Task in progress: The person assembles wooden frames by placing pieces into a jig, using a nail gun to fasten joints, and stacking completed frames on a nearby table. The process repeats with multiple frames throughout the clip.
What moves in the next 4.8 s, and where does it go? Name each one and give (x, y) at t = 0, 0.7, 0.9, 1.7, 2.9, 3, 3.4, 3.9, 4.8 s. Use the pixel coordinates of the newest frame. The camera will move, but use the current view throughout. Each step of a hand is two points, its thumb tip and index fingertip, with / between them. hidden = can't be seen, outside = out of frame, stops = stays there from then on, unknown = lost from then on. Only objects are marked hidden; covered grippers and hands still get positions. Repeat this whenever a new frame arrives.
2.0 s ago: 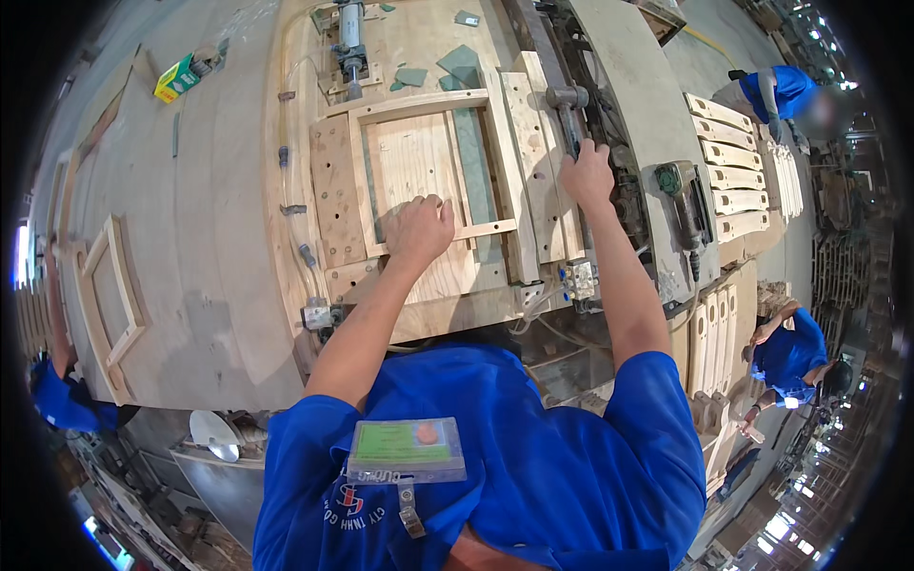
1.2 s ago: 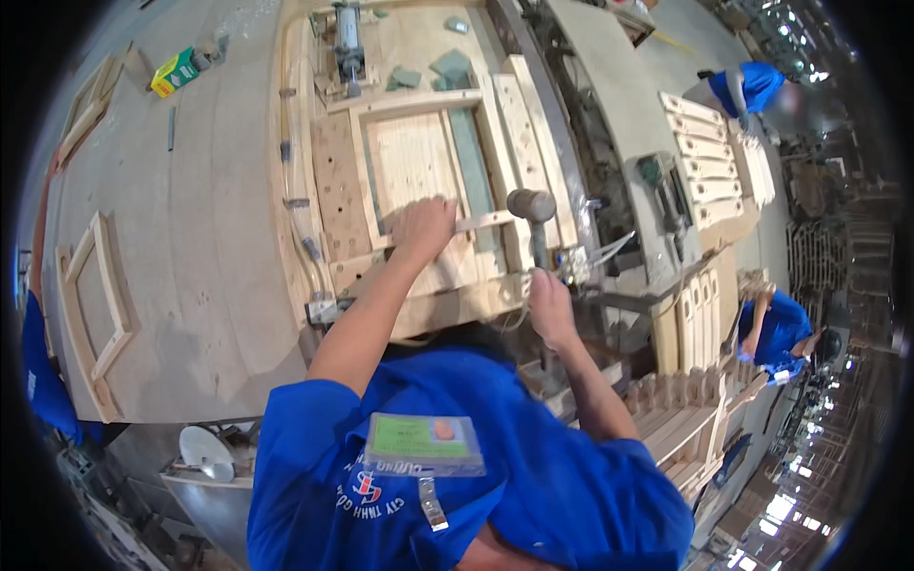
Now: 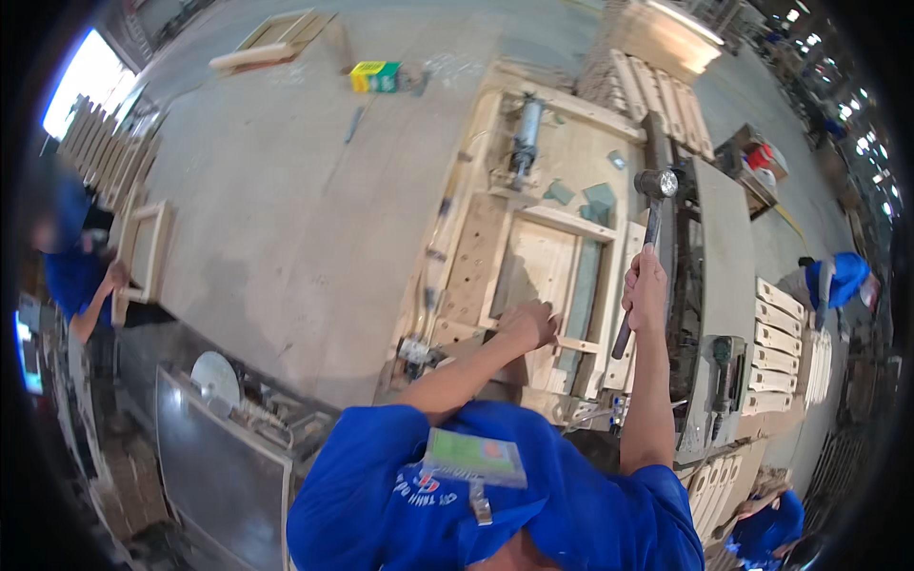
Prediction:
metal hammer: (651, 226) (682, 280) stops
pneumatic nail gun: (724, 374) (724, 374) (733, 370) (630, 385) (648, 275) (646, 262) (641, 254) (643, 258) (551, 204)
left hand: (558, 319)/(544, 321) (570, 335)/(552, 336) (577, 332)/(568, 331) (609, 397)/(596, 403) (629, 292)/(616, 302) (628, 277)/(616, 289) (625, 275)/(614, 285) (627, 277)/(614, 287) (563, 225)/(562, 232)
right hand: (644, 242)/(627, 265) (696, 334)/(714, 323) (725, 397)/(748, 381) (618, 394)/(624, 381) (658, 259)/(639, 271) (656, 244)/(637, 258) (645, 237)/(631, 251) (649, 240)/(633, 256) (553, 218)/(559, 203)

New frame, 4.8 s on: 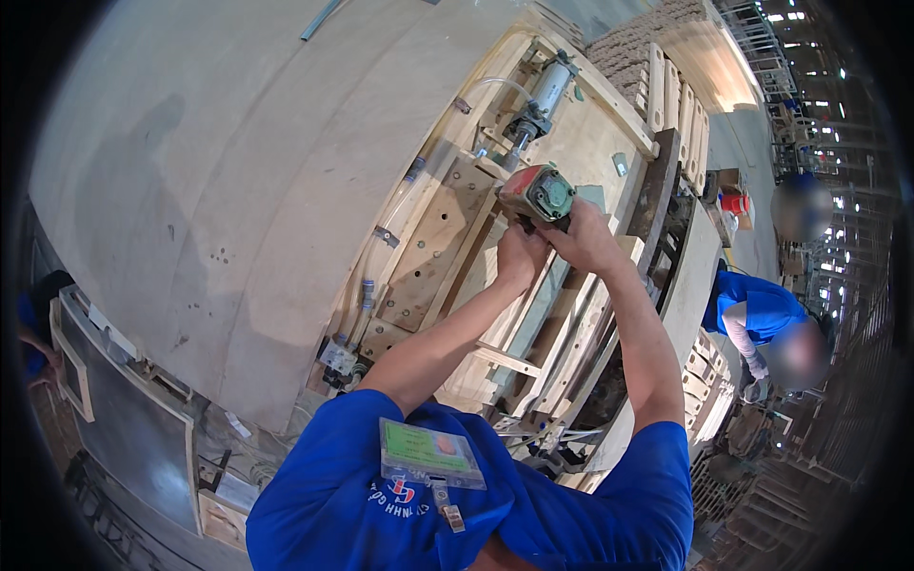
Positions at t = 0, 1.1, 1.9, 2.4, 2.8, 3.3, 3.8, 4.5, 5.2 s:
pneumatic nail gun: (540, 200) (484, 324) (652, 413) (635, 424) (634, 434) stops
wooden frame: (517, 293) (517, 293) (517, 293) (522, 292) (502, 276) (553, 305) (295, 156) (192, 174) hidden
left hand: (542, 224)/(535, 227) (494, 347)/(491, 352) (399, 359)/(401, 359) (484, 378)/(490, 358) (478, 350)/(479, 334) (543, 365)/(539, 338) (125, 210)/(165, 224) (172, 254)/(147, 235) (309, 96)/(346, 48)
right hand: (541, 226)/(553, 207) (482, 363)/(482, 334) (634, 419)/(638, 417) (627, 424)/(650, 420) (549, 448)/(546, 441) (601, 443)/(597, 434) (579, 422)/(575, 413) (538, 412)/(539, 399) (573, 557)/(581, 555)

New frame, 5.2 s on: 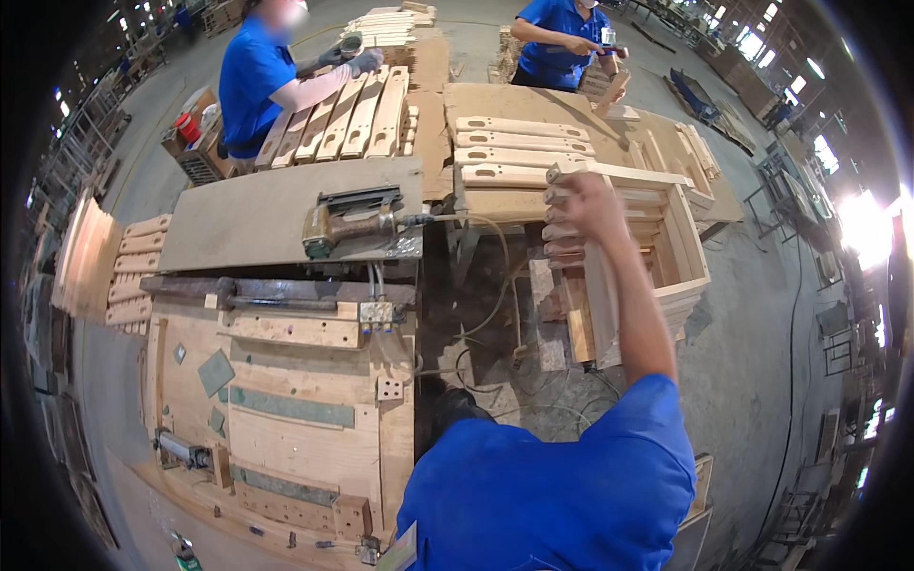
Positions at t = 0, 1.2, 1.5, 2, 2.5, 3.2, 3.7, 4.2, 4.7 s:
metal hammer: (260, 300) (260, 300) (260, 300) (260, 300) (260, 300) (260, 300) (260, 300) (260, 300) (231, 323)
wooden frame: (638, 231) (287, 286) (267, 389) (286, 427) (281, 439) (282, 450) (294, 419) (284, 432) (286, 431)
left hand: outside (399, 408)/(357, 390) (343, 425)/(328, 423) (341, 447)/(331, 452) (344, 453)/(342, 455) (293, 458)/(291, 463) (325, 409)/(323, 412) (305, 424)/(315, 428) (307, 420)/(313, 423)
right hand: (568, 190)/(564, 176) (297, 155)/(282, 100) (234, 312)/(225, 280) (259, 375)/(253, 351) (342, 449)/(329, 447) (341, 413)/(312, 412) (372, 308)/(356, 291) (288, 296)/(280, 277) (261, 325)/(274, 327)

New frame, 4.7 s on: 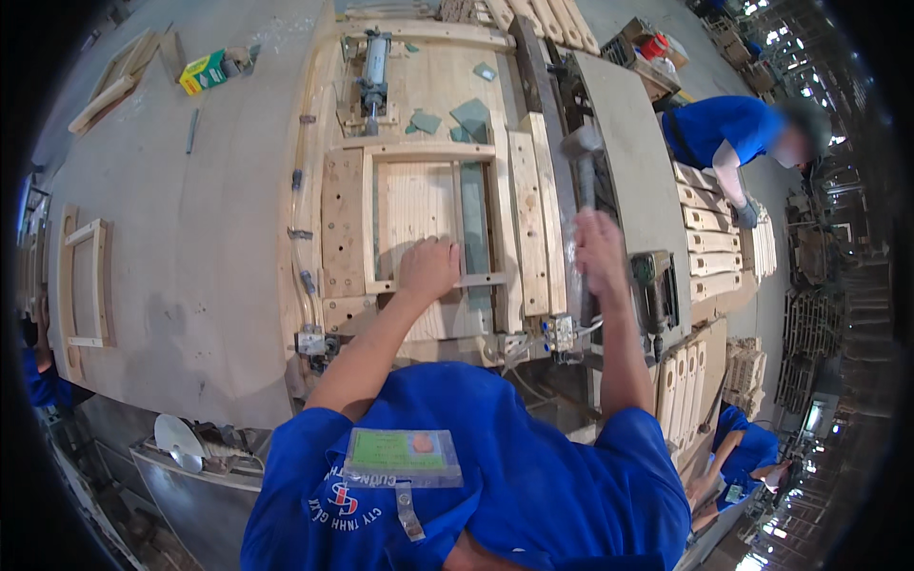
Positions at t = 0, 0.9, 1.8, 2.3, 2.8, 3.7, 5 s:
metal hammer: (587, 178) (729, 331) (545, 109) (558, 186) stops
pneumatic nail gun: (654, 290) (654, 290) (654, 290) (654, 290) (655, 285) (552, 318) (537, 178)
left hand: (456, 247)/(448, 250) (460, 247)/(450, 255) (479, 267)/(464, 276) (449, 253)/(437, 263) (460, 268)/(457, 267) (541, 331)/(531, 344) (522, 201)/(514, 211)
right hand: (582, 212)/(574, 222) (663, 357)/(622, 332) (550, 138)/(538, 173) (555, 219)/(569, 226) (655, 289)/(671, 269) (543, 316)/(539, 320) (524, 165)/(521, 176)

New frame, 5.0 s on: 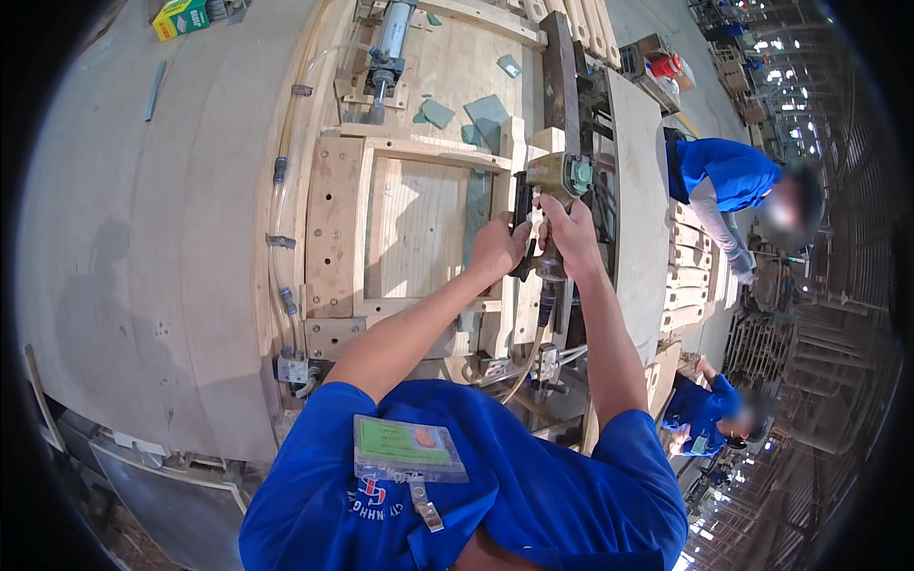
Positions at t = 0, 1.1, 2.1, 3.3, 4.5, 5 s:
pneumatic nail gun: (550, 204) (414, 139) (418, 292) (644, 309) (641, 329) (641, 329)
wooden frame: (433, 228) (433, 228) (433, 228) (433, 228) (435, 227) (448, 215)
left hand: (528, 223)/(514, 229) (443, 157)/(436, 157) (449, 300)/(456, 300) (384, 365)/(372, 352) (438, 306)/(437, 291) (466, 297)/(461, 281)
right hand: (544, 194)/(536, 202) (434, 162)/(439, 142) (440, 322)/(420, 293) (634, 316)/(648, 305) (560, 333)/(558, 322) (506, 237)/(524, 220)

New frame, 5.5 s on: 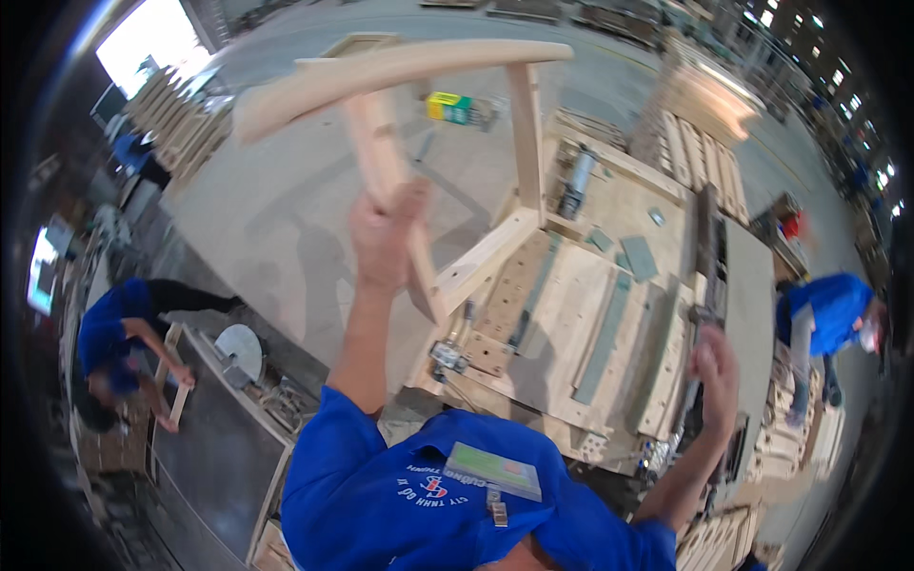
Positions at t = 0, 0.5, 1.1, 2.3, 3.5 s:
wooden frame: (450, 164) (304, 230) hidden (277, 207) (277, 207)
wooden frame: hidden hidden outside (618, 326) (592, 319)
left hand: (412, 186)/(411, 188) (313, 221)/(319, 227) (411, 187)/(396, 184) (576, 386)/(581, 370) (534, 342)/(541, 334)
right hand: (703, 347)/(701, 328) (632, 414)/(642, 396) outside (673, 318)/(693, 314) (554, 369)/(581, 346)

